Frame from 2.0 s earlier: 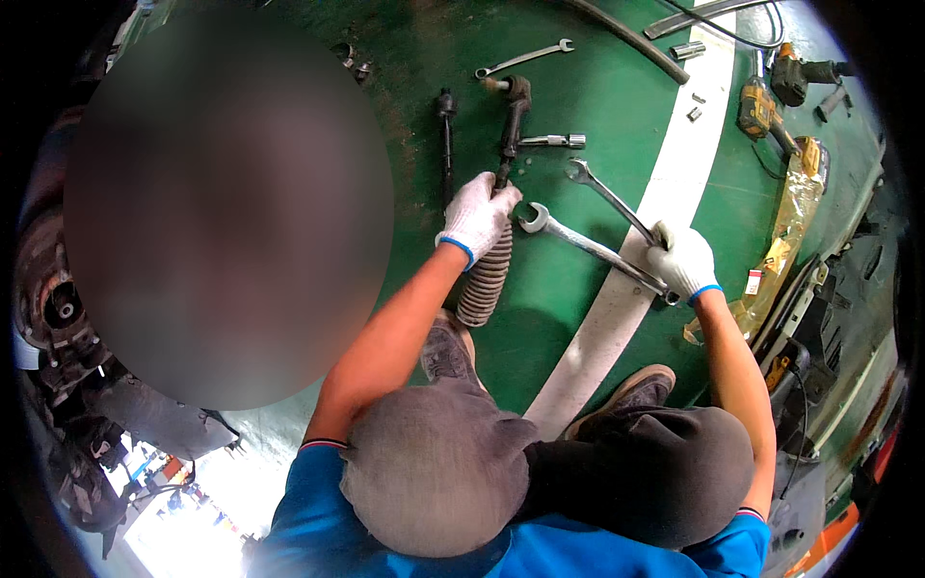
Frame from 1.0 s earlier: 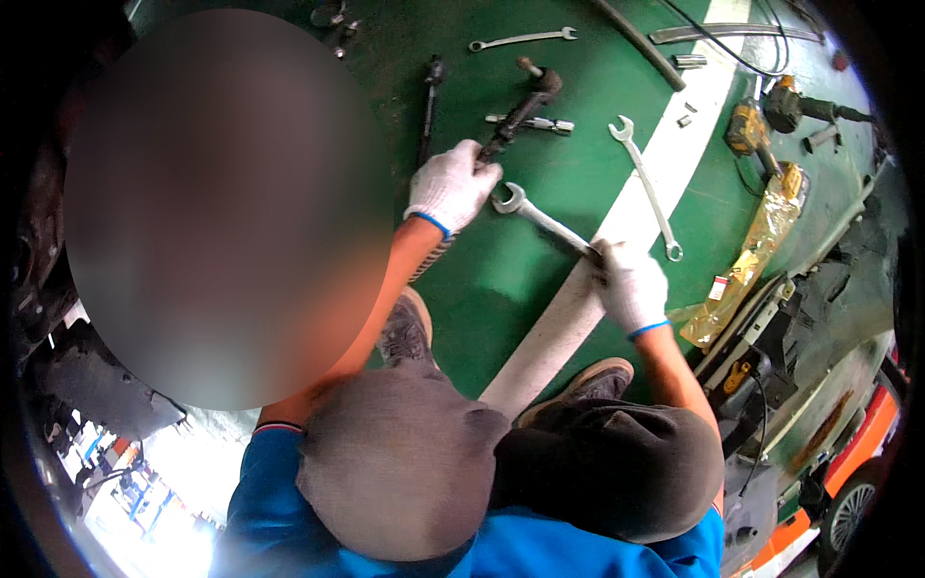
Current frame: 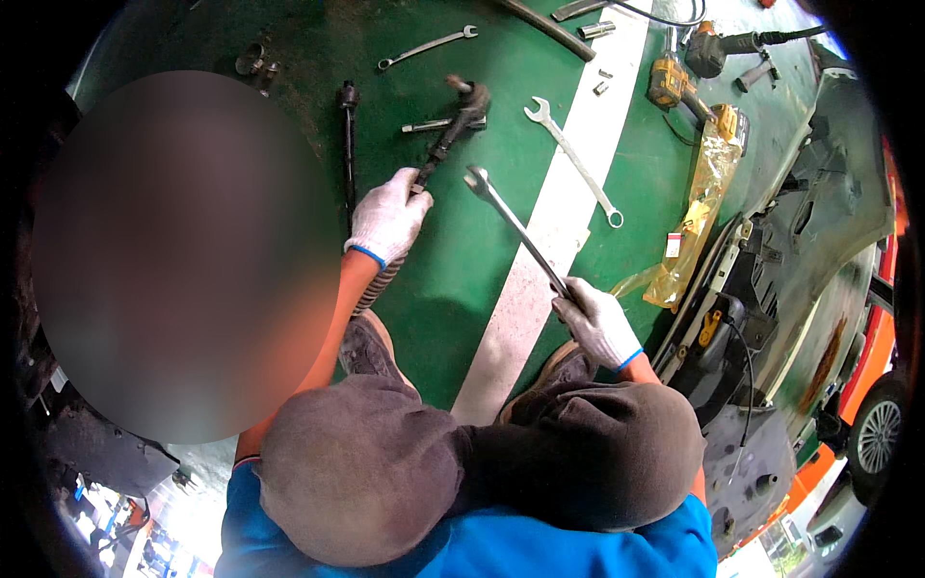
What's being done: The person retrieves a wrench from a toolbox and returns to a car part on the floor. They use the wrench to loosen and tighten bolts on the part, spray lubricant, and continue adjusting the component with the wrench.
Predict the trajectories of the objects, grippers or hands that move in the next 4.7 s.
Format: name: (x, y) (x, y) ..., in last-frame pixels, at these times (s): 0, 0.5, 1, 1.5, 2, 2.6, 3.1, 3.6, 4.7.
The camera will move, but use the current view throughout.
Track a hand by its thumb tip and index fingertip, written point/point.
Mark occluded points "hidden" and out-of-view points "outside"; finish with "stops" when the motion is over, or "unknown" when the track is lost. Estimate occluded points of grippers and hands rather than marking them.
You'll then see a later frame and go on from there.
tie rod with ribbed rubber boot: (413, 191) (427, 193) (433, 197) (441, 197) (432, 202) (420, 212) (420, 212) (420, 212) (410, 205)
large silver combination wrench: (532, 247) (534, 233) (538, 224) (535, 221) (535, 221) (505, 242) (483, 249) (491, 264) (495, 272)
left hand: (426, 196)/(413, 179) (446, 198)/(427, 193) (448, 199)/(431, 195) (453, 199)/(434, 195) (443, 201)/(426, 193) (339, 243)/(312, 218) outside (405, 171)/(386, 176) (492, 135)/(450, 143)
right hand: (557, 303)/(562, 294) (577, 294)/(577, 275) (598, 285)/(595, 257) (595, 279)/(588, 247) (589, 274)/(583, 246) (544, 283)/(544, 275) (527, 283)/(528, 275) (527, 287)/(537, 296) (528, 279)/(540, 312)

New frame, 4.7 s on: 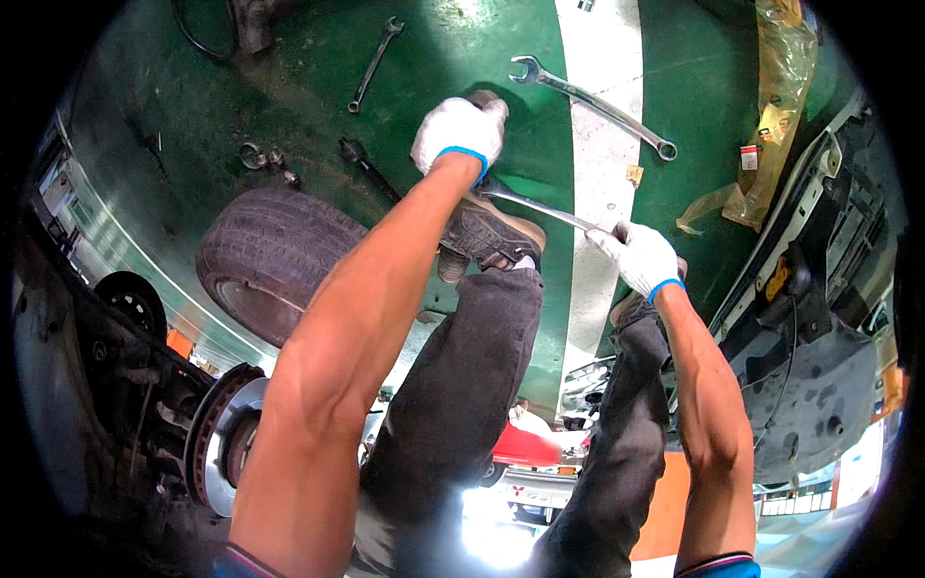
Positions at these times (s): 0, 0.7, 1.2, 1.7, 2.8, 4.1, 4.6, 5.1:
medium silver combination wrench: (600, 105) (600, 105) (600, 105) (600, 105) (553, 208) (557, 160) (513, 207) (622, 172)
large silver combination wrench: (567, 218) (568, 199) (551, 202) (560, 215) (557, 227) (531, 244) (538, 236) (540, 231)
left hand: (502, 103)/(470, 120) (474, 153)/(432, 145) (497, 304)/(486, 290) (587, 216)/(594, 215) (570, 225)/(582, 228) (552, 244)/(564, 240) (558, 237)/(568, 240) (557, 237)/(565, 238)
right hand: (590, 235)/(617, 247) (616, 225)/(617, 214) (589, 242)/(590, 231) (599, 274)/(604, 255) (613, 228)/(589, 195) (605, 182)/(583, 156) (574, 234)/(546, 197) (659, 204)/(650, 182)

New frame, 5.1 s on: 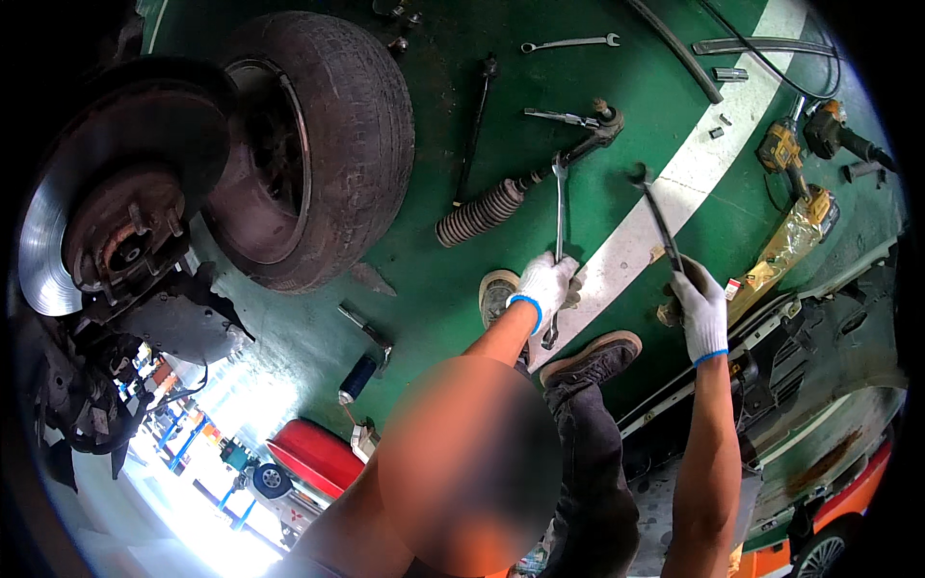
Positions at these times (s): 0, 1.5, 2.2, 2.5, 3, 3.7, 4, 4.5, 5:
tie rod with ribbed rubber boot: (530, 179) (541, 210) stops
medium silver combination wrench: (666, 237) (706, 260) stops
large silver combination wrench: (559, 249) (555, 259) (555, 272) (563, 275) (561, 272) (565, 273) (556, 261) (551, 280) (551, 280)
left hand: (575, 260)/(574, 267) (559, 287)/(549, 286) (560, 283)/(546, 285) (572, 287)/(567, 289) (579, 290)/(571, 293) (584, 288)/(573, 293) (578, 290)/(560, 289) (370, 289)/(370, 288) (267, 415)/(270, 428)
right hand: (678, 273)/(674, 258) (644, 193)/(637, 174) (689, 173)/(691, 160) (688, 168)/(694, 159) (690, 167)/(695, 156) (691, 164)/(698, 152) (686, 151)/(688, 134) (695, 147)/(699, 136) (694, 149)/(697, 142)

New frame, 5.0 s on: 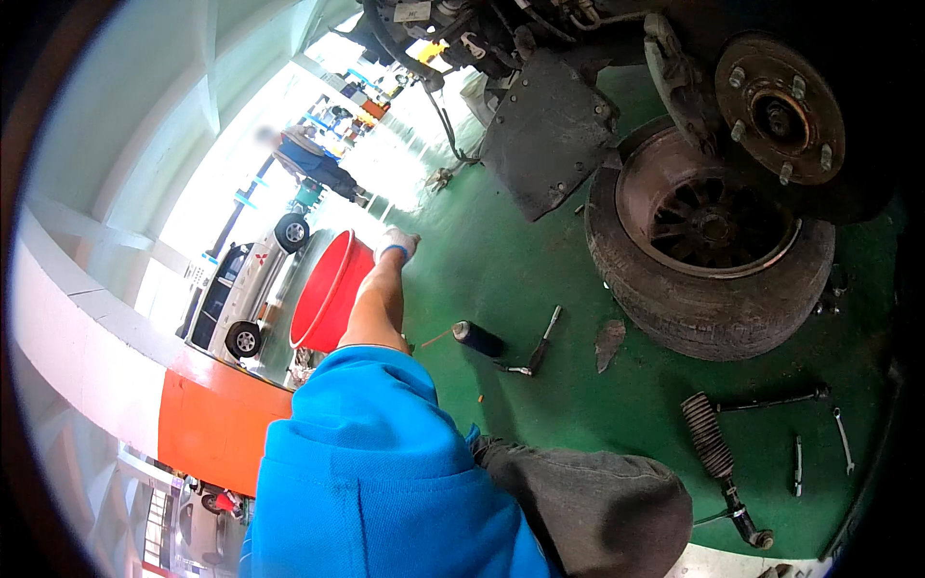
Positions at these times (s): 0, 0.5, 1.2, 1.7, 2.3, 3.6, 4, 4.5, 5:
large adjustable wrench: hidden hidden hidden hidden (317, 173) (694, 577) (687, 563) (697, 558) (694, 553)
left hand: (423, 236)/(403, 239) (389, 235)/(379, 238) (394, 236)/(387, 236) (387, 226)/(380, 222) (345, 187)/(336, 182) (722, 507)/(743, 484) (723, 501)/(745, 488) stops
right hand: (770, 574)/(774, 573) (766, 577)/(771, 575) outside outside outside (683, 571)/(683, 568) (676, 562)/(675, 562) (708, 536)/(722, 537) (715, 528)/(718, 534)

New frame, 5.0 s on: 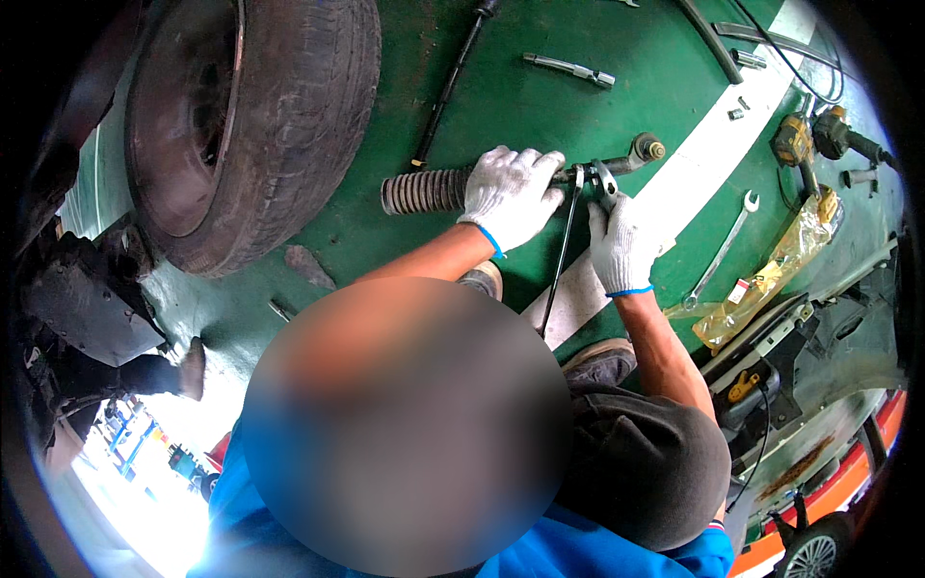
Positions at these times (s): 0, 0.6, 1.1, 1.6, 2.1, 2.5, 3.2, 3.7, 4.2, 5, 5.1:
large silver combination wrench: (561, 257) (561, 257) (572, 263) (581, 271) (588, 271) (583, 271) (581, 265) (596, 145) (561, 240) (567, 295) (569, 291)
large adjustable wrench: (614, 243) (614, 243) (608, 248) (610, 244) (601, 232) (586, 230) (567, 246) (560, 245) (618, 271) (651, 298) (647, 292)
left hand: (557, 194)/(555, 160) (558, 197)/(556, 162) (586, 295)/(575, 293) (597, 304)/(595, 290) (604, 299)/(600, 310) (594, 317)/(594, 325) (583, 311)/(584, 342) (538, 172)/(545, 211) (557, 289)/(552, 303) (581, 353)/(575, 357) (581, 353)/(574, 359)
right hand: (594, 206)/(606, 203) (592, 206)/(604, 205) (587, 207)/(600, 204) (583, 201)/(596, 190) (591, 239)/(601, 226) (583, 266)/(595, 262) (578, 296)/(575, 298) (574, 290)/(575, 287) (611, 328)/(609, 330) (640, 274)/(629, 288) (632, 266)/(622, 280)

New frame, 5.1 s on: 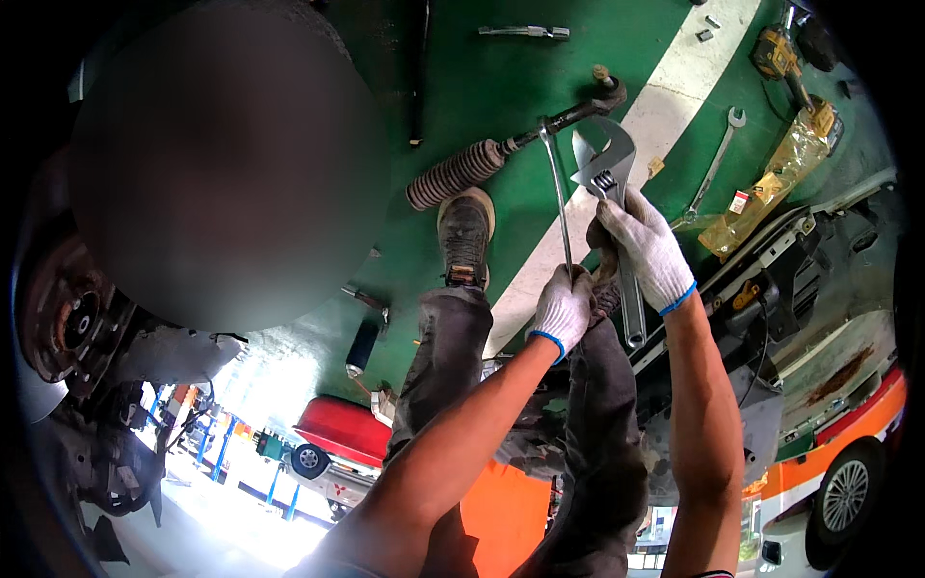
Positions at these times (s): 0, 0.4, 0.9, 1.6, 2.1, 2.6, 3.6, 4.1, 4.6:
large silver combination wrench: (564, 224) (565, 223) (574, 230) (591, 219) (597, 224) (598, 219) (601, 220) (600, 220) (581, 225)
large adjustable wrench: (622, 224) (628, 226) (645, 225) (629, 163) (626, 163) (641, 185) (631, 171) (628, 172) (618, 174)
left hand: (585, 275)/(583, 279) (588, 271)/(585, 278) (593, 275)/(589, 279) (603, 273)/(597, 277) (612, 273)/(606, 284) (617, 272)/(611, 279) (621, 271)/(614, 281) (621, 268)/(619, 282) (613, 268)/(620, 279)
right hand: (603, 204)/(599, 215) (616, 192)/(605, 203) (634, 177)/(626, 194) (594, 143)/(625, 143) (592, 153)/(614, 145) (602, 154)/(618, 152) (592, 151)/(615, 153) stops

